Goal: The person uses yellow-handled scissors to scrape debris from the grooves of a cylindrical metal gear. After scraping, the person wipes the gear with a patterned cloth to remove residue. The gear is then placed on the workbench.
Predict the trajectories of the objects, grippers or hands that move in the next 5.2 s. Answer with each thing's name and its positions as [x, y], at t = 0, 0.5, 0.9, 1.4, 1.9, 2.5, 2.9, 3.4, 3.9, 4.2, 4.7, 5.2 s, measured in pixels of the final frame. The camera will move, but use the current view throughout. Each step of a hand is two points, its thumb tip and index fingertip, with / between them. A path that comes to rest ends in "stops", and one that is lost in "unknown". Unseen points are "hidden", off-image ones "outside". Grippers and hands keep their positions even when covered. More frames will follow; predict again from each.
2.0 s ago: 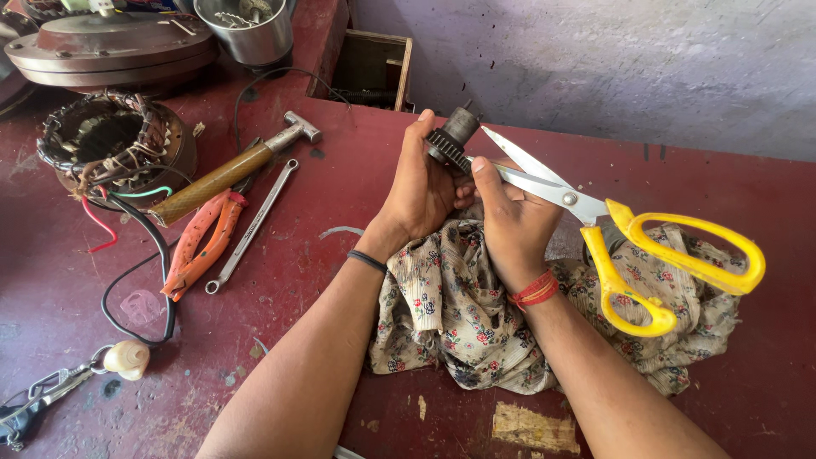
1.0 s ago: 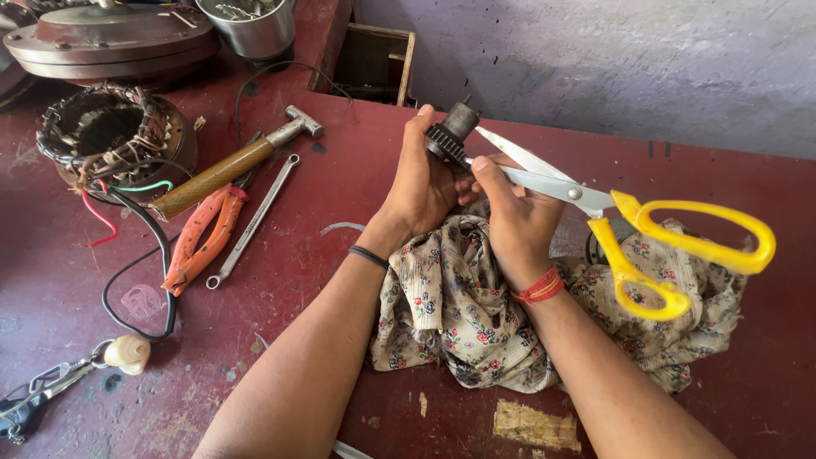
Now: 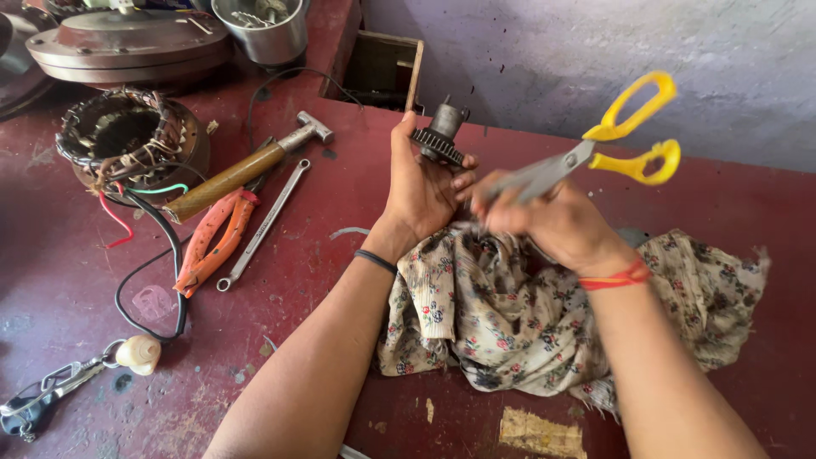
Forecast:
yellow-handled scissors: [589, 150] [527, 150] [647, 99] [613, 217] [607, 237] [592, 140] [525, 157] [656, 211] [620, 216] [622, 218] [615, 229] [532, 184]
cylindrical metal gear: [440, 138] [433, 138] [438, 139] [462, 142] [469, 144] [439, 139] [439, 139] [458, 143] [465, 143] [469, 143] [480, 150] [442, 137]
floral patterned cloth: [542, 310] [541, 313] [523, 310] [523, 310] [523, 310] [523, 310] [540, 309] [522, 313] [522, 313] [522, 313] [522, 313] [544, 317]
left hand: [407, 113]/[455, 137] [396, 113]/[449, 132] [404, 112]/[453, 135] [438, 116]/[474, 156] [453, 122]/[475, 167] [408, 113]/[453, 139] [408, 111]/[456, 136] [435, 115]/[466, 153] [451, 118]/[469, 143] [457, 122]/[464, 139] [461, 128]/[483, 149] [411, 111]/[451, 141]
right hand: [491, 220]/[485, 219] [477, 255]/[474, 247] [515, 159]/[503, 163] [485, 169]/[489, 164] [487, 173]/[493, 164] [487, 211]/[475, 201] [470, 258]/[468, 250] [525, 152]/[519, 146] [490, 170]/[494, 158] [491, 171]/[492, 167] [504, 161]/[509, 151] [484, 280]/[477, 257]

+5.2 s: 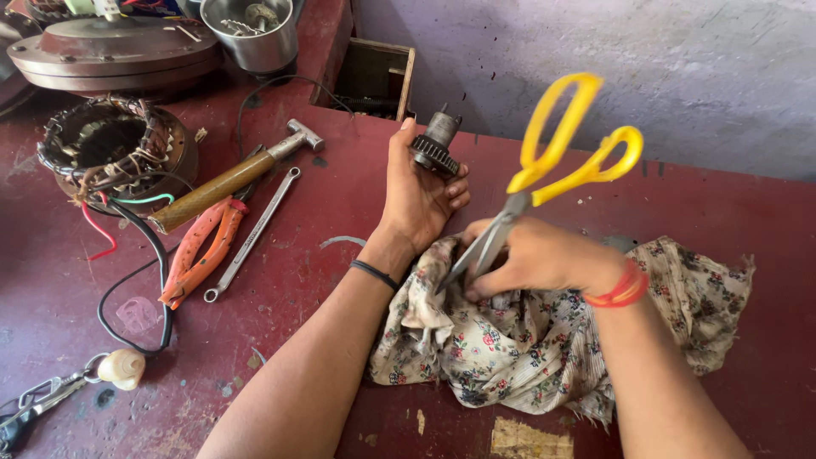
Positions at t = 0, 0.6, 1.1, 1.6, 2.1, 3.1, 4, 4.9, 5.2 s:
yellow-handled scissors: [525, 194] [654, 198] [610, 226] [609, 228] [609, 227] [605, 227] [611, 230] [617, 211] [619, 219]
cylindrical metal gear: [436, 147] [443, 149] [455, 152] stops
floral patterned cloth: [538, 328] [513, 329] stops
left hand: [405, 121]/[445, 150] [416, 122]/[451, 147] [440, 134]/[462, 147] [446, 134]/[468, 160] [446, 134]/[467, 162] [445, 133]/[460, 150] [450, 134]/[458, 154] [452, 134]/[446, 142] [437, 128]/[472, 165]
right hand: [478, 289]/[471, 266] [521, 158]/[515, 154] [490, 176]/[485, 168] [490, 176]/[484, 174] [487, 177]/[482, 175] [483, 179]/[481, 177] [493, 180]/[485, 178] [495, 177]/[489, 175] [502, 176]/[493, 174]

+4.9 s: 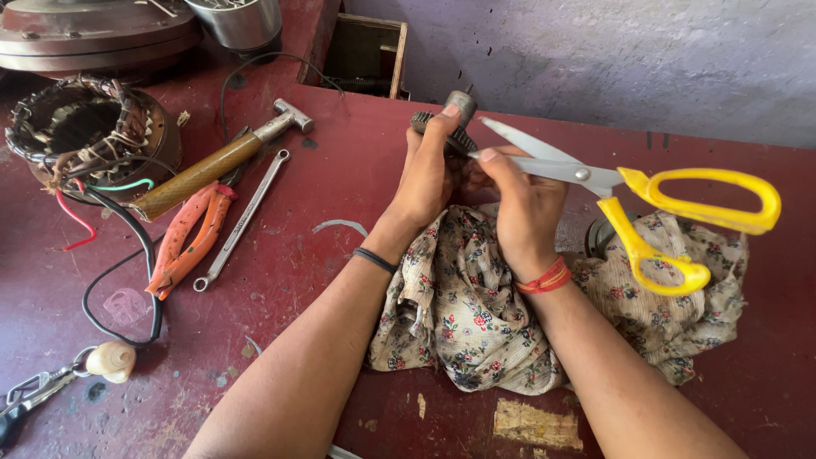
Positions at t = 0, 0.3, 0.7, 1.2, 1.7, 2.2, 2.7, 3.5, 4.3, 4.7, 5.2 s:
yellow-handled scissors: [621, 186] [623, 193] [543, 149] [509, 138] [641, 180] [619, 205] [616, 199] [615, 212] [614, 214] [616, 211] [630, 211]
cylindrical metal gear: [455, 128] [453, 130] [430, 125] [428, 125] [451, 129] [459, 135] [459, 135] [459, 132] [458, 130] [457, 132] [443, 130]
floral patterned cloth: [511, 309] [511, 309] [511, 309] [531, 303] [515, 307] stops
left hand: [448, 110]/[442, 121] [433, 104]/[470, 143] [396, 101]/[443, 121] [395, 101]/[440, 124] [428, 105]/[460, 136] [450, 111]/[452, 127] [448, 113]/[451, 125] [448, 110]/[452, 124] [448, 114]/[452, 124] [444, 112]/[451, 126] [410, 102]/[453, 130]
right hand: [494, 154]/[488, 153] [501, 152]/[491, 151] [471, 246]/[459, 234] [464, 245]/[456, 238] [504, 146]/[496, 141] [488, 154]/[490, 148] [482, 159]/[480, 158] [485, 158]/[484, 156] [482, 159]/[482, 157] [483, 160]/[481, 158] [488, 165]/[484, 161]

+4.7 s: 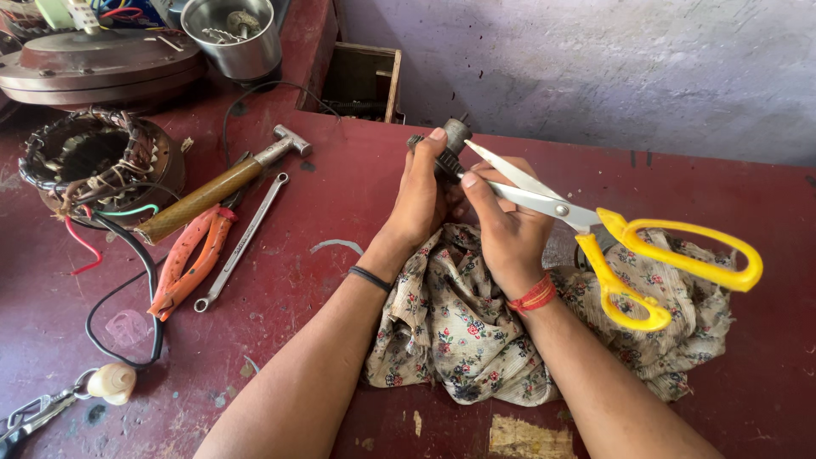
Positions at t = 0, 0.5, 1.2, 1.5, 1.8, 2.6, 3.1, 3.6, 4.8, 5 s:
yellow-handled scissors: [599, 227] [614, 227] [616, 153] [584, 240] [508, 283] [529, 429] stops
cylindrical metal gear: [449, 150] [435, 147] [371, 7] outside outside [497, 7] [575, 210] hidden hidden hidden
round metal disc with center hole: [610, 255] [610, 255] [610, 255] [610, 255] [610, 255] [610, 255] [610, 255] [596, 251] [485, 230] [477, 230]
left hand: [435, 133]/[443, 145] [402, 124]/[444, 149] [367, 123]/[434, 123] [378, 111]/[429, 114] [393, 109]/[434, 112] [472, 188]/[447, 159] [457, 266]/[465, 227] [459, 288]/[456, 196] [449, 198]/[474, 223] [438, 209]/[464, 217]
right hand: [474, 178]/[471, 177] [478, 182]/[475, 179] [496, 175]/[482, 171] [502, 155]/[489, 141] [472, 197]/[473, 184] [593, 308]/[594, 266] [505, 272]/[515, 251] [591, 278]/[613, 236] [504, 286]/[543, 186] [530, 256]/[539, 209]

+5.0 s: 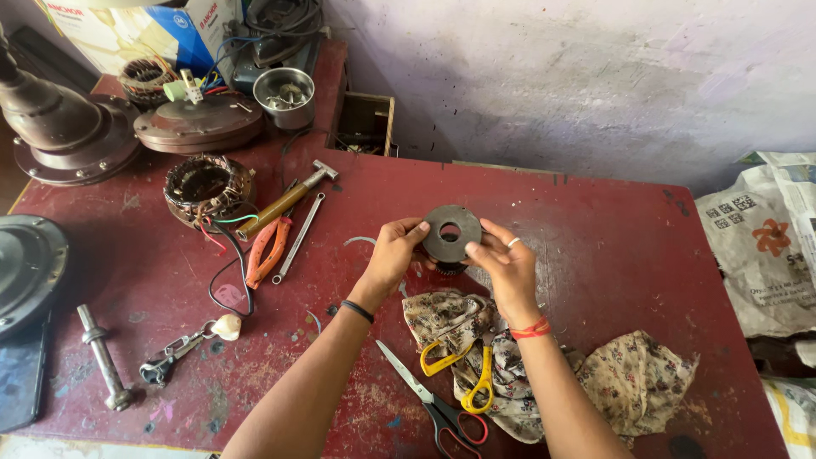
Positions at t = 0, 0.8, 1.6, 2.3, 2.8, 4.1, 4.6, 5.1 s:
cylindrical metal gear: [447, 265] [447, 265] [447, 265] [447, 265] [447, 265] [454, 245] [441, 243] [427, 236]
round metal disc with center hole: [450, 233] [457, 241] [455, 244] [453, 248] [454, 247] [447, 267] [439, 259] [452, 250]
left hand: [424, 222]/[439, 226] [442, 230]/[439, 230] [442, 231]/[436, 233] [434, 237]/[426, 236] [435, 232]/[426, 244] [414, 256]/[432, 235] [424, 252]/[424, 226] [433, 247]/[446, 234]
right hand: [472, 246]/[479, 222] [479, 234]/[480, 230] [475, 233]/[478, 234] [470, 240]/[472, 244] [469, 241]/[469, 251] [471, 276]/[475, 252] [462, 258]/[457, 236] [434, 273]/[454, 217]

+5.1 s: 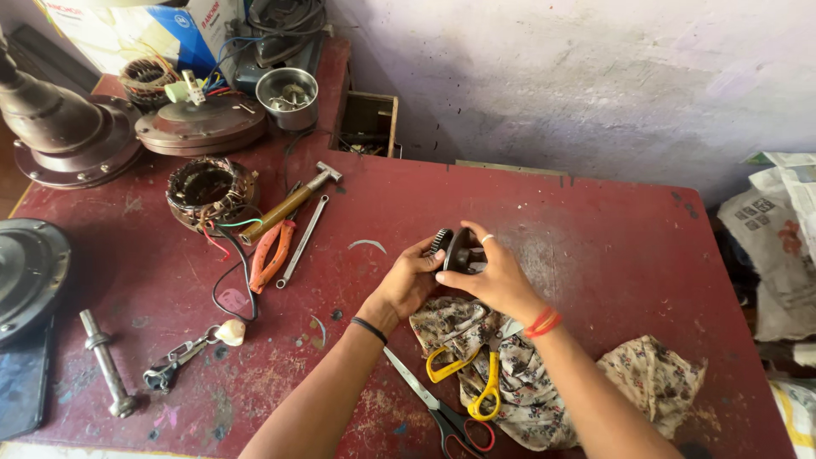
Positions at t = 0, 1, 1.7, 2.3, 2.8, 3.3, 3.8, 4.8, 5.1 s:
cylindrical metal gear: [441, 247] [440, 258] [436, 258] [436, 259] [439, 265] [446, 249] [448, 249] [456, 242] hidden
floral patterned cloth: [544, 377] [544, 377] [544, 377] [544, 377] [544, 377] [544, 377] [544, 377] [550, 388] [593, 408]
left hand: [440, 251]/[453, 237] [434, 251]/[442, 237] [427, 243]/[440, 238] [428, 244]/[441, 241] [436, 246]/[446, 241] [455, 252]/[444, 230] [463, 268]/[447, 222] [342, 206]/[406, 190] [390, 208]/[466, 195]
right hand: [441, 279]/[462, 221] [480, 224]/[478, 232] [480, 216]/[464, 252] [443, 277]/[458, 231] [475, 235]/[471, 264] [474, 243]/[452, 258] [473, 249]/[464, 265] [481, 329]/[484, 330] [450, 299]/[442, 277]

